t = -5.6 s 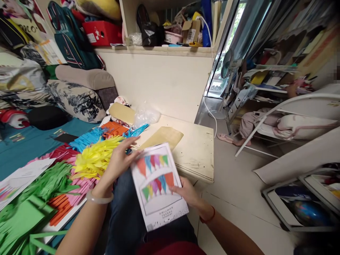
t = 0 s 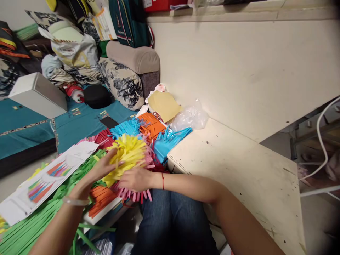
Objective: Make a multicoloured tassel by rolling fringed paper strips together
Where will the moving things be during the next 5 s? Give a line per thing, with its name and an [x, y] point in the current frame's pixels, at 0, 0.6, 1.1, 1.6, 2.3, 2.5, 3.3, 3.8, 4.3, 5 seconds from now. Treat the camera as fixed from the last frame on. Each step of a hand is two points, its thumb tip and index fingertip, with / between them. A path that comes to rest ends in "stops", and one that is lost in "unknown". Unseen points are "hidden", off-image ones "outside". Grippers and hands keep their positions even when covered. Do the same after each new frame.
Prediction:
orange fringed paper bundle: [102, 198] [100, 191] [104, 192] [63, 193] [126, 240] [154, 236] [168, 222] [173, 200] stops
single orange fringed tassel sheet: hidden hidden hidden hidden hidden hidden [205, 190] [233, 149] [250, 125] [234, 156]
right hand: [122, 186]/[121, 185] [129, 171]/[127, 173] [137, 169]/[124, 162] [117, 184]/[116, 173] [125, 244]/[125, 233] [161, 213]/[164, 211] [213, 180]/[210, 185] [256, 141]/[245, 142] [284, 118]/[247, 127] [252, 163]/[250, 151]

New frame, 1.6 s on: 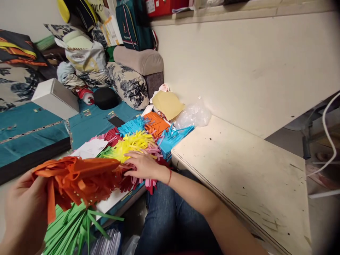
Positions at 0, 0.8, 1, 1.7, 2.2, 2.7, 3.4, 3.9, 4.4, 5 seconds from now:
orange fringed paper bundle: [80, 181] [134, 225] [158, 225] [172, 212] [176, 192] stops
single orange fringed tassel sheet: hidden hidden hidden [207, 181] [234, 142] [251, 119] [235, 150] [235, 133] [230, 166] [227, 168]
left hand: [53, 173]/[55, 168] [130, 214]/[132, 205] [164, 202]/[165, 202] [177, 180]/[183, 167] [233, 142]/[233, 133] [267, 105]/[257, 108] [225, 142]/[224, 144] [220, 129]/[217, 133] [221, 169]/[220, 173] [218, 173]/[222, 177]
right hand: [125, 175]/[124, 166] [134, 221]/[134, 213] [166, 202]/[168, 201] [215, 172]/[212, 177] [255, 133]/[246, 136] [284, 112]/[248, 122] [253, 156]/[251, 145] unknown

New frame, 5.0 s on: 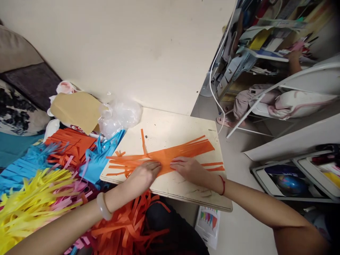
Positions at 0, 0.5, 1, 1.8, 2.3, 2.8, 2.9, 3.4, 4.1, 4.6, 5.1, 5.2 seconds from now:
single orange fringed tassel sheet: [166, 159] [160, 156] [162, 155] [166, 154] [163, 153] [160, 153] [160, 154] [167, 152] [161, 153] [158, 152] stops
left hand: [157, 170]/[163, 170] [148, 162]/[149, 155] [159, 167]/[165, 158] [160, 163]/[164, 158] [152, 157]/[153, 159] [150, 153]/[145, 160] [149, 153]/[147, 156] [153, 163]/[163, 157] [155, 157]/[157, 155] [147, 153]/[146, 156] [149, 153]/[153, 152] [150, 157]/[155, 155]
right hand: [176, 167]/[169, 168] [168, 151]/[175, 153] [170, 150]/[175, 152] [173, 158]/[169, 159] [174, 152]/[176, 157] [173, 148]/[177, 154] [173, 148]/[177, 153] [185, 141]/[189, 143] [167, 154]/[167, 156] [172, 149]/[174, 152] [166, 151]/[161, 149] [167, 155]/[159, 153]

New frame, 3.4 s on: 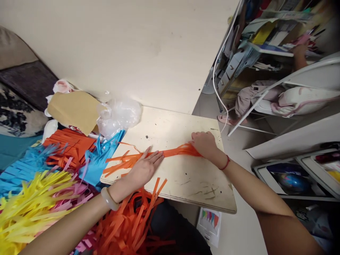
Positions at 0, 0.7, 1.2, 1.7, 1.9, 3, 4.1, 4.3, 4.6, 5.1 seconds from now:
single orange fringed tassel sheet: [168, 152] [162, 153] [159, 153] [158, 153] [157, 153] [158, 154] [161, 153] [159, 151] [165, 176] [137, 175]
left hand: [154, 164]/[164, 157] [156, 158]/[158, 156] [148, 154]/[146, 157] [150, 154]/[154, 153] [150, 158]/[156, 156] [149, 156]/[146, 159] [155, 156]/[153, 161] [155, 154]/[156, 157] [138, 154]/[150, 148] [118, 141]/[118, 132]
right hand: [186, 142]/[190, 143] [168, 155]/[168, 157] [173, 150]/[175, 153] [167, 151]/[161, 150] [168, 156]/[160, 154] [169, 151]/[172, 154] [169, 150]/[170, 155] [164, 153]/[165, 156] [148, 157]/[151, 165] [116, 154]/[116, 155]

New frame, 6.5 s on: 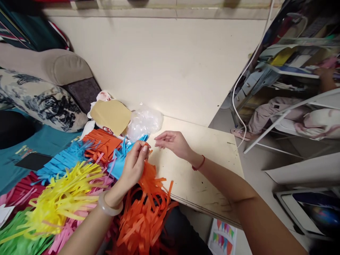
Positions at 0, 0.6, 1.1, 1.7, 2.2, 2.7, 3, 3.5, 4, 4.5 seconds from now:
single orange fringed tassel sheet: [149, 177] [157, 177] [156, 177] [155, 176] [155, 176] [158, 176] [158, 175] [159, 176] [157, 177] [157, 172]
left hand: [148, 146]/[150, 150] [162, 156]/[163, 156] [162, 155]/[162, 155] [161, 154]/[160, 155] [160, 155]/[163, 158] [162, 152]/[161, 155] [163, 151]/[163, 155] [162, 150]/[161, 151] [162, 152]/[164, 145] [163, 147]/[163, 147]
right hand: [154, 140]/[154, 137] [165, 155]/[164, 153] [165, 153]/[164, 151] [163, 153]/[162, 151] [166, 151]/[165, 146] [167, 150]/[172, 142] [169, 149]/[173, 142] [168, 149]/[172, 141] [166, 149]/[166, 146] [170, 145]/[171, 143]

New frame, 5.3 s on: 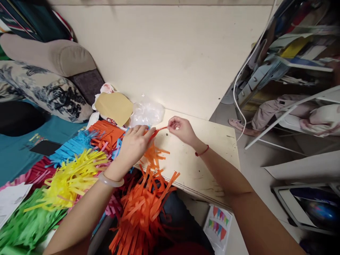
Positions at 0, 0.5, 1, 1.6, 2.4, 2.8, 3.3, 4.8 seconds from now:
orange fringed paper bundle: [141, 211] [143, 218] [141, 219] [140, 223] [139, 222] [139, 217] stops
single orange fringed tassel sheet: [152, 150] [167, 126] stops
left hand: [154, 140]/[153, 137] [151, 199]/[150, 205] [136, 217]/[138, 219] [142, 215]/[147, 203] [136, 191]/[143, 191] [144, 212]/[148, 209] [144, 210]/[149, 206] [142, 204]/[146, 203]
right hand: [170, 126]/[170, 125] [162, 155]/[159, 157] [158, 188]/[161, 185] [160, 197]/[164, 192] [158, 202]/[161, 204] [155, 196]/[162, 192] [156, 198]/[153, 200] [150, 208]/[158, 204]

